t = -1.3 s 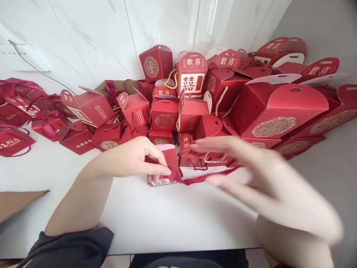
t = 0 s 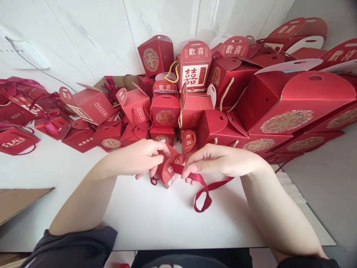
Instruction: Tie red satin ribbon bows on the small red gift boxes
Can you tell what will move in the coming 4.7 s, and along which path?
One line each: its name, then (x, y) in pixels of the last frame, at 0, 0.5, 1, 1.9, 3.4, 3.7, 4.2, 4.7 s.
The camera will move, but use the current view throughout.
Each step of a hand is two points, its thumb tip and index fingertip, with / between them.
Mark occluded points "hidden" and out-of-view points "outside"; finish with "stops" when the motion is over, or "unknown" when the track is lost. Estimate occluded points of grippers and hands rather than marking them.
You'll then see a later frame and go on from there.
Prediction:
red satin ribbon: (203, 189) (201, 189) (196, 189) (195, 186) (198, 184) (200, 184) stops
left hand: (162, 159)/(170, 163) (166, 161)/(171, 167) (168, 161)/(174, 166) (166, 163)/(171, 167) (166, 156)/(159, 164) (160, 155)/(166, 154) (165, 165)/(173, 158) (166, 165)/(174, 158)
right hand: (189, 172)/(184, 185) (190, 164)/(179, 177) (187, 164)/(173, 177) (187, 151)/(174, 168) (187, 155)/(186, 163) (187, 162)/(186, 171) (184, 160)/(180, 167) (185, 164)/(179, 175)

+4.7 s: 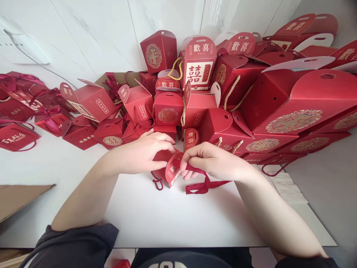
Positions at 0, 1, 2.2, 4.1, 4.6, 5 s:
small red gift box with red cord handles: (168, 167) (162, 168) (160, 165) (163, 166) (164, 170) (163, 175)
red satin ribbon: (205, 183) (180, 178) (178, 176) (181, 168) (173, 161) (166, 166)
left hand: (169, 163)/(176, 156) (154, 154)/(159, 143) (147, 150)/(158, 140) (124, 137)/(116, 142) (156, 159)/(155, 157) (158, 173)/(154, 161)
right hand: (188, 163)/(182, 174) (163, 144)/(162, 156) (161, 148)/(161, 160) (180, 145)/(176, 150) (182, 169)/(192, 177) (178, 174)/(183, 169)

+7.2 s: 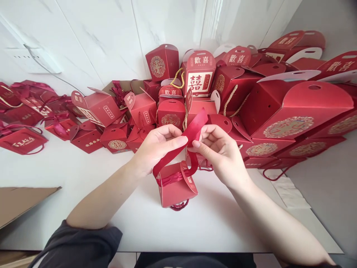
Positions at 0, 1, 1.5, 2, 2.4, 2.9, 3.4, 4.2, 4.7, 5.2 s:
small red gift box with red cord handles: (176, 185) (176, 185) (178, 187) (192, 191) (196, 190) (197, 188) (194, 184) stops
red satin ribbon: (177, 153) (180, 157) (194, 151) (199, 129) (220, 121) (245, 117) (236, 119) (189, 153) (188, 160) (191, 156)
left hand: (188, 137)/(183, 140) (190, 142)/(185, 145) (164, 201)/(195, 151) (188, 196)/(206, 161) (196, 193)/(210, 166) (195, 195)/(200, 167) (193, 183)/(193, 177) (197, 179)/(189, 181) stops
right hand: (196, 141)/(199, 135) (202, 137)/(197, 140) (213, 135)/(216, 141) (202, 123)/(211, 132) (226, 113)/(232, 126) (254, 110)/(269, 127) (241, 115)/(257, 136) (187, 128)/(185, 125) (197, 165)/(193, 167) (201, 152)/(201, 156)

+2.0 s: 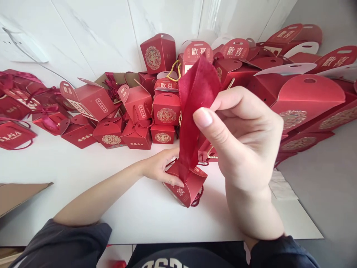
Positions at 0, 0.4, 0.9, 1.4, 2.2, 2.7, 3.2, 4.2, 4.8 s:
small red gift box with red cord handles: (186, 185) (190, 184) (191, 182) (188, 178) (187, 178) (186, 178) (186, 177) (191, 171) (186, 177)
red satin ribbon: (191, 119) (214, 112) (239, 106) (229, 108) (183, 147) (183, 155) (186, 151) (142, 185) (166, 178)
left hand: (182, 190)/(201, 156) (190, 187)/(204, 160) (189, 189)/(195, 161) (187, 177)/(188, 171) (191, 174)/(184, 176) (191, 174)/(183, 176) (191, 173)/(184, 177) (187, 172)/(172, 172) (191, 173)/(178, 175)
right hand: (194, 113)/(204, 122) (220, 104)/(225, 117) (248, 99)/(262, 116) (234, 105)/(250, 126) (181, 122)/(179, 118) (191, 160)/(187, 162) (196, 147)/(195, 151) (143, 190)/(153, 189) (198, 159)/(197, 164)

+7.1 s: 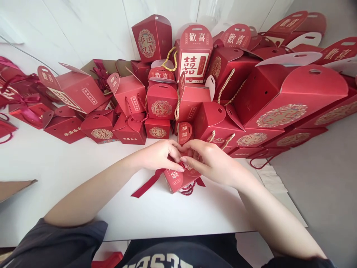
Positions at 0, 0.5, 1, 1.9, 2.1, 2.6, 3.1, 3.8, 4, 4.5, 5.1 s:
small red gift box with red cord handles: (181, 175) (176, 179) (174, 174) (172, 174) (173, 174) (177, 175) (177, 168) (177, 171) stops
red satin ribbon: (181, 164) (177, 166) (173, 167) (172, 171) (173, 171) (179, 174) (177, 176) (175, 178) (175, 179) (175, 176) (176, 173)
left hand: (184, 171)/(183, 170) (181, 171)/(168, 177) (175, 173)/(171, 173) (171, 167)/(175, 171) (173, 166)/(179, 174) (172, 169)/(177, 171) (173, 160)/(170, 164) (174, 161)/(173, 164) stops
right hand: (184, 159)/(182, 157) (185, 163)/(185, 166) (185, 159)/(180, 158) (184, 176)/(181, 180) (184, 174)/(184, 182) (185, 159)/(178, 161) (182, 164)/(177, 165) (186, 161)/(180, 161) (185, 165)/(177, 163) (188, 164)/(181, 157) (189, 160)/(181, 157)

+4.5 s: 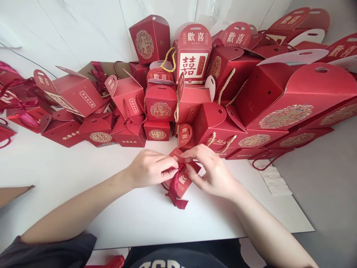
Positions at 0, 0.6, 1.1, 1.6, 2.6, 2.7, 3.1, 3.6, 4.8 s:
red satin ribbon: (175, 181) (177, 177) (183, 168) (198, 168) (178, 169) (178, 171) (178, 169) (177, 170) (177, 173)
left hand: (174, 165)/(173, 169) (175, 165)/(174, 169) (177, 167)/(176, 170) (178, 168)/(177, 171) (170, 168)/(157, 179) (165, 172)/(154, 182) (150, 163)/(151, 175) (173, 174)/(167, 163) (166, 170)/(161, 174)
right hand: (189, 167)/(181, 161) (189, 164)/(181, 160) (201, 156)/(192, 157) (229, 172)/(219, 168) (198, 159)/(206, 169) (200, 159)/(209, 168) (209, 184)/(212, 191) (185, 170)/(195, 162) (189, 178)/(195, 184)

